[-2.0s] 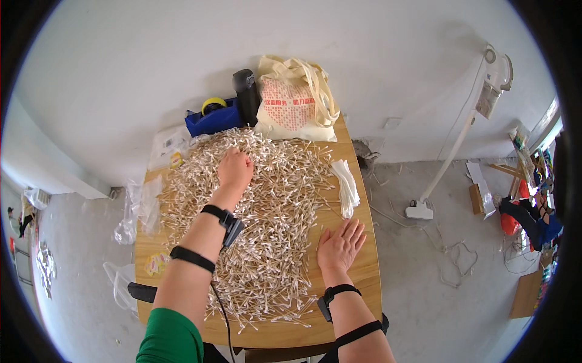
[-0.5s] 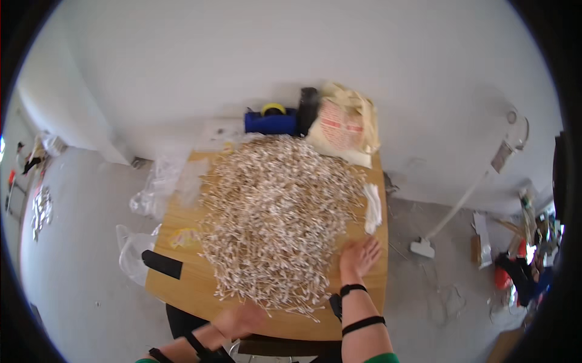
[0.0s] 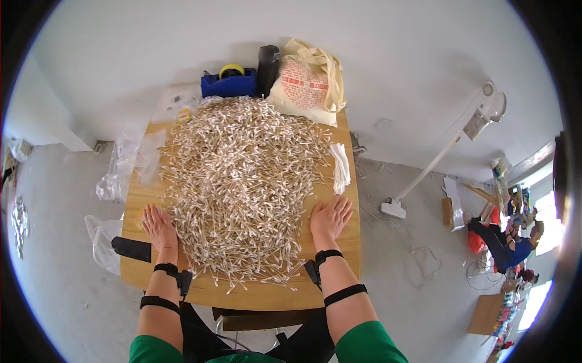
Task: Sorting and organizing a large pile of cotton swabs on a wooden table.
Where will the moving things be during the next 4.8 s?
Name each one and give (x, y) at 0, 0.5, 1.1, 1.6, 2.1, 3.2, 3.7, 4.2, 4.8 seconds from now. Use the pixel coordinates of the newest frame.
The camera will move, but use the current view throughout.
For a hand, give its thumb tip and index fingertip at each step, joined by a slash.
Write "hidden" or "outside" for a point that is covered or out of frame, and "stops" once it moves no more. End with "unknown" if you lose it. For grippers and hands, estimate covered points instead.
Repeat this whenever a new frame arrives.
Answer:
handful of cotton swabs: hidden hidden hidden hidden hidden hidden hidden (293, 112) (250, 174)
left hand: (163, 212)/(153, 205) (181, 212)/(176, 200) (180, 210)/(170, 200) (184, 215)/(176, 202) (185, 215)/(178, 202) stops
right hand: (322, 203)/(342, 195) (319, 202)/(331, 191) (319, 203)/(324, 195) (278, 142)/(283, 112) (272, 135)/(266, 109) (269, 162)/(271, 152) (267, 144)/(258, 125) (287, 126)/(288, 113) (247, 187)/(251, 175)

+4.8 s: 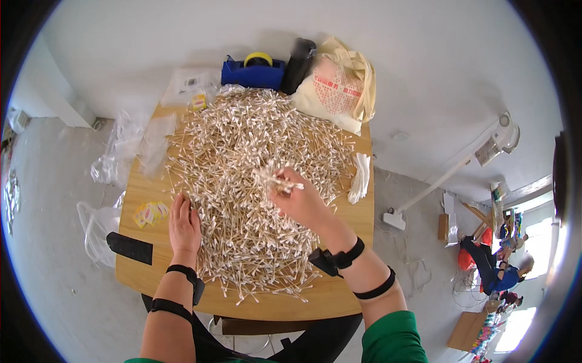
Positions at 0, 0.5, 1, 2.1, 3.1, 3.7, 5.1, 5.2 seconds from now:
white fabric bundle: (360, 177) (360, 177) (360, 177) (360, 177) (360, 177) (341, 170) (379, 173) (379, 171)
right hand: (272, 194)/(276, 180) (297, 153)/(297, 152) (306, 139)/(305, 136) (322, 227)/(324, 229) (318, 262)/(322, 256) (338, 177)/(345, 164) (374, 176)/(376, 169) (375, 175)/(377, 167)

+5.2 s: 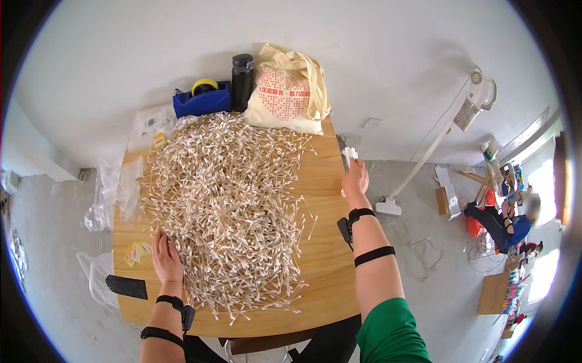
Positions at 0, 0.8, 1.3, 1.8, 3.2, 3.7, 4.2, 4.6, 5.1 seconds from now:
large pile of cotton swabs: (227, 209) (226, 212) (229, 211) (229, 211) (227, 224) (225, 208) (231, 209) (224, 202) (223, 201)
white fabric bundle: (350, 166) (255, 158) (321, 161) stops
left hand: (169, 243)/(165, 235) (171, 244)/(167, 235) (172, 243)/(168, 235) (173, 240)/(167, 232) (211, 302)/(177, 283) (236, 265)/(209, 241) (282, 318)/(291, 302) (278, 282)/(288, 265) (242, 234)/(242, 197)
right hand: (350, 171)/(350, 161) (267, 168)/(255, 153) (323, 156)/(326, 143) (338, 207)/(349, 196) (328, 234)/(344, 223) (323, 240)/(339, 228) stops

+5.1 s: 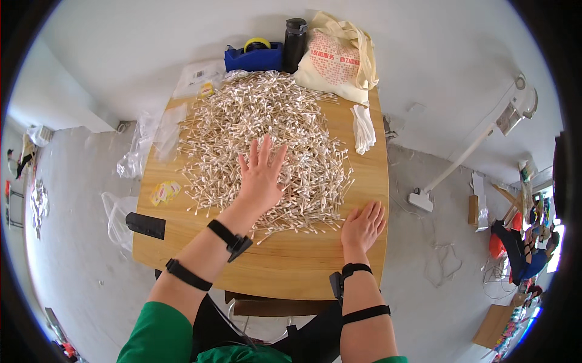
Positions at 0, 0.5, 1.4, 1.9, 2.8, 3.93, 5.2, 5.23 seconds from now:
left hand: (279, 184)/(285, 146) (283, 160)/(287, 131) (236, 84)/(236, 89) (199, 121)/(196, 110) (201, 133)/(197, 138) (290, 233)/(292, 206) (264, 245)/(262, 223) (259, 244)/(256, 221)

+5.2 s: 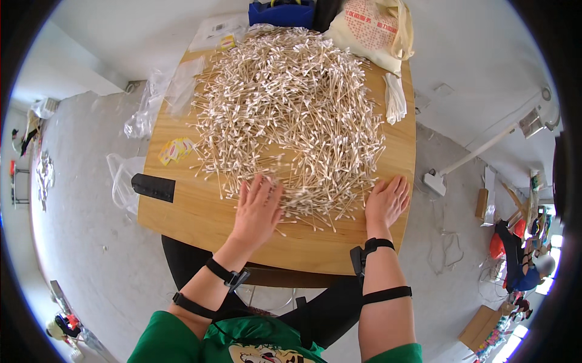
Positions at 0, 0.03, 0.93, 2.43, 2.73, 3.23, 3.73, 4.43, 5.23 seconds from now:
left hand: (283, 211)/(282, 187) (277, 209)/(276, 185) (277, 212)/(285, 199) (183, 251)/(185, 249) (250, 226)/(251, 225) (256, 225)/(259, 224) (232, 207)/(235, 207) (224, 207)/(225, 205) (261, 209)/(262, 205)
right hand: (383, 182)/(401, 176) (384, 182)/(401, 176) (384, 182)/(401, 175) (386, 216)/(393, 208) (323, 230)/(326, 230) (239, 248)/(235, 247) (242, 255)/(238, 250) (243, 264)/(241, 258) (258, 267)/(260, 264)

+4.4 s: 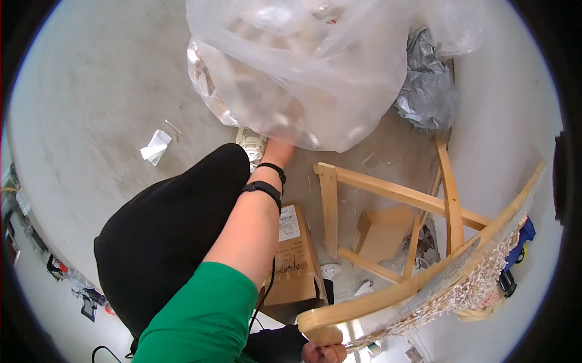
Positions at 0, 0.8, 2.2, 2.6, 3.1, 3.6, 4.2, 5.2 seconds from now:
single cotton swab: hidden hidden hidden hidden (283, 238) outside outside (281, 362)
left hand: (284, 136)/(285, 132) (308, 194)/(315, 194) (309, 192)/(308, 190) (291, 185)/(288, 184) (287, 240)/(280, 247) outside outside outside/(287, 360)
right hand: (306, 339)/(318, 345) (309, 343)/(315, 344) (307, 346)/(313, 344) (309, 321)/(315, 334) (323, 318)/(330, 321) outside outside outside/(296, 362)

